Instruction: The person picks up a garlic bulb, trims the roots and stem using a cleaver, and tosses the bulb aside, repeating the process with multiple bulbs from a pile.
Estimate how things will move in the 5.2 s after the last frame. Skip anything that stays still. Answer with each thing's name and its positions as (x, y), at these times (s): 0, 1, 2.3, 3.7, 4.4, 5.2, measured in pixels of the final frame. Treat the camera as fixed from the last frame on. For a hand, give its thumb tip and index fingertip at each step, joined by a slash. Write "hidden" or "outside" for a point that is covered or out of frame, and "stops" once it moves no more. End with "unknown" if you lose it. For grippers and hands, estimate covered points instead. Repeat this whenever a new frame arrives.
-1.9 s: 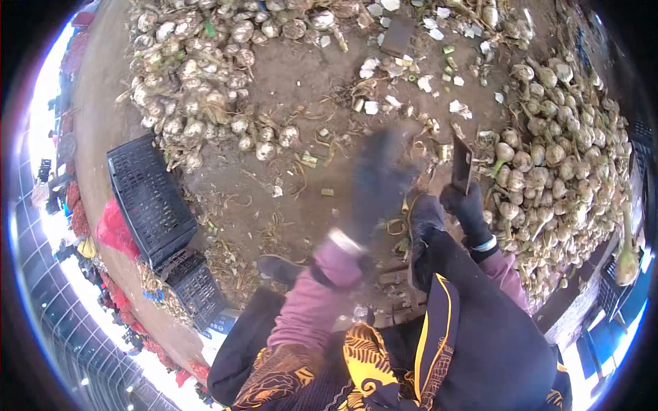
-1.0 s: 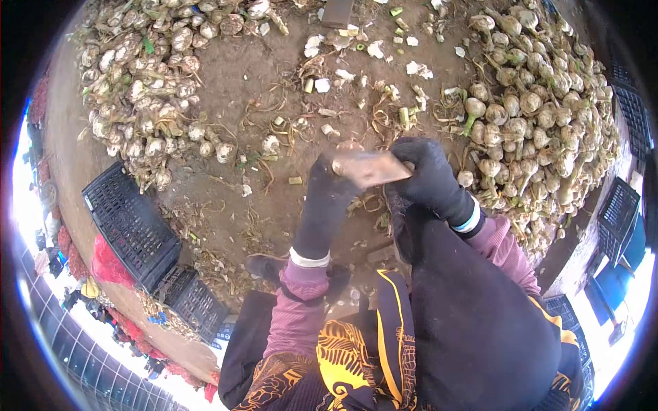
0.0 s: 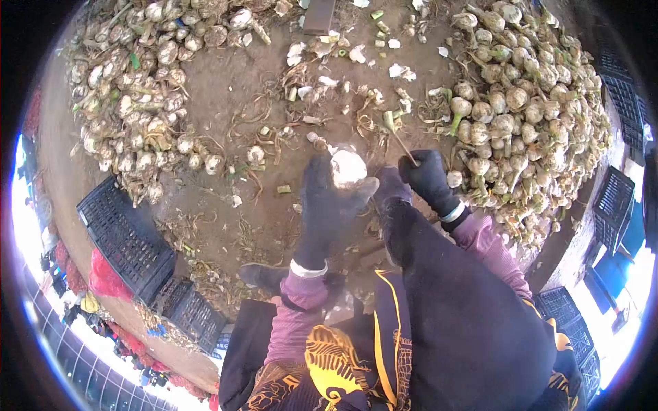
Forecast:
metal cleaver: (404, 147) (408, 129) (348, 189) (403, 132) (379, 139) (403, 144)
garlic bulb: (256, 155) (279, 123) (340, 168) hidden hidden hidden
garlic bulb: (214, 164) (214, 164) (214, 164) (214, 164) (318, 160) (350, 194)
left hand: (370, 179)/(345, 154) (299, 116)/(282, 110) (359, 193)/(343, 159) (294, 142)/(274, 117) (318, 169)/(325, 158) (369, 203)/(346, 172)
right hand: (403, 160)/(409, 167) (397, 157)/(395, 162) (365, 183)/(375, 172) (393, 161)/(396, 169) (368, 170)/(372, 170) (409, 159)/(415, 164)

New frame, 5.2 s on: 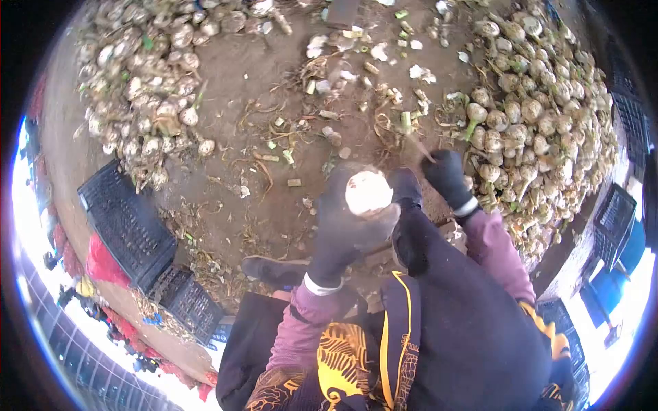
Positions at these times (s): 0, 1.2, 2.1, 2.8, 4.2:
metal cleaver: (418, 146) (435, 129) (337, 197) (416, 138) (394, 103)
garlic bulb: (368, 192) hidden (454, 93) stops
garlic bulb: (206, 148) (220, 141) (340, 162) (351, 160) hidden
left hand: (389, 203)/(368, 171) (232, 138)/(216, 127) (346, 185)/(327, 152) (366, 167)/(351, 143) (292, 197)/(290, 181)
right hand: (423, 161)/(429, 166) (420, 158)/(421, 166) (375, 196)/(381, 173) (415, 157)/(418, 163) (405, 115)/(403, 92)

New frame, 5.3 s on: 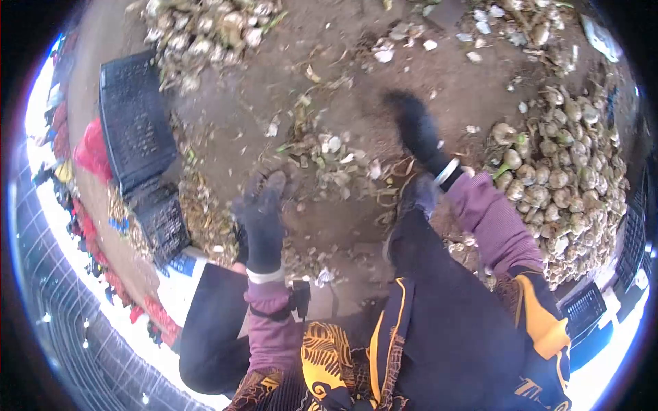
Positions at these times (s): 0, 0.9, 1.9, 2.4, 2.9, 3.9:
metal cleaver: hidden hidden hidden hidden (490, 166) (500, 180)
left hand: (277, 180)/(279, 167) (186, 301)/(174, 280) outside (316, 389)/(325, 386) (371, 292)/(367, 280) (377, 281)/(389, 249)
right hand: (399, 116)/(392, 99) (376, 173)/(361, 157) (473, 252)/(483, 236) (480, 246)/(492, 232) (477, 191)/(489, 180) (483, 211)/(491, 203)

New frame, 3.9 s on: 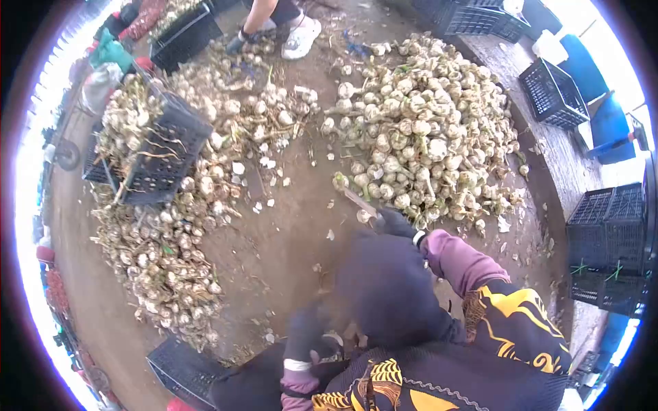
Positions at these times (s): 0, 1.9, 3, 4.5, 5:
metal cleaver: (360, 202) (262, 161) (237, 197) (273, 210) (272, 206)
garlic bulb: hidden hidden hidden (274, 252) (268, 228)
left hand: (333, 317)/(324, 301) (177, 293)/(170, 293) (192, 269)/(176, 270) (263, 261)/(255, 251) (224, 270)/(215, 267)
right hand: (376, 222)/(376, 213) (283, 224)/(276, 213) (252, 237)/(248, 231) (288, 235)/(279, 227) (287, 236)/(282, 229)

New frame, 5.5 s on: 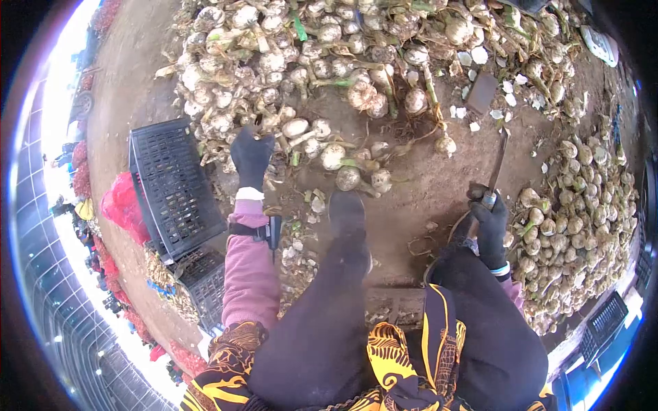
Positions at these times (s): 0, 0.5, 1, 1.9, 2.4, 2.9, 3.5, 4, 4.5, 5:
metal cleaver: (499, 162) (486, 158) (488, 163) (476, 149) (467, 153) (465, 149) (469, 151) (471, 153) (462, 153) (453, 156)
garlic bulb with stem: hidden hidden hidden (294, 81) (135, 203) hidden hidden hidden hidden hidden
handful of garlic bulbs: hidden hidden hidden hidden hidden hidden hidden hidden (331, 157) (359, 183)
left hand: (271, 132)/(261, 129) (331, 170)/(326, 160) (149, 178)/(144, 169) (314, 114)/(306, 96) (139, 195)/(127, 192) (294, 139)/(283, 115) (277, 103)/(267, 96) (284, 120)/(281, 112) (330, 131)/(329, 119) (353, 177)/(347, 155)
right hand: (474, 204)/(476, 188) (466, 204)/(466, 187) (469, 208)/(470, 193) (459, 196)/(459, 183) (452, 201)/(454, 185) (450, 199)/(450, 183) (454, 198)/(453, 185) (455, 197)/(455, 185) (449, 196)/(449, 185) (442, 199)/(441, 186)

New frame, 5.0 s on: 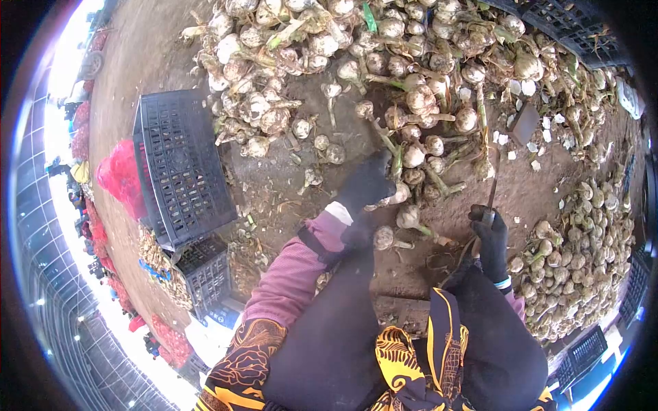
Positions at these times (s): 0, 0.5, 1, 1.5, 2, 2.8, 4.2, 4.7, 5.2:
metal cleaver: (493, 183) (494, 180) (494, 184) (496, 183) (495, 182) (492, 179) (496, 187) (497, 186) (508, 186)
handful of garlic bulbs: (395, 192) (392, 203) (312, 175) hidden hidden hidden hidden hidden hidden
left hand: (391, 186)/(386, 161) (382, 208)/(385, 196) (275, 157)/(295, 150) (323, 152)/(326, 138) (132, 175)/(118, 167) (411, 173)/(402, 140) (353, 146)/(334, 120) (296, 93)/(291, 91) (288, 121)/(288, 109)
right hand: (477, 223)/(477, 210) (476, 221)/(476, 209) (478, 222)/(478, 210) (479, 220)/(479, 209) (479, 222)/(478, 211) (475, 220)/(476, 207) (478, 224)/(480, 210) (480, 224)/(483, 213) (491, 226)/(495, 215)

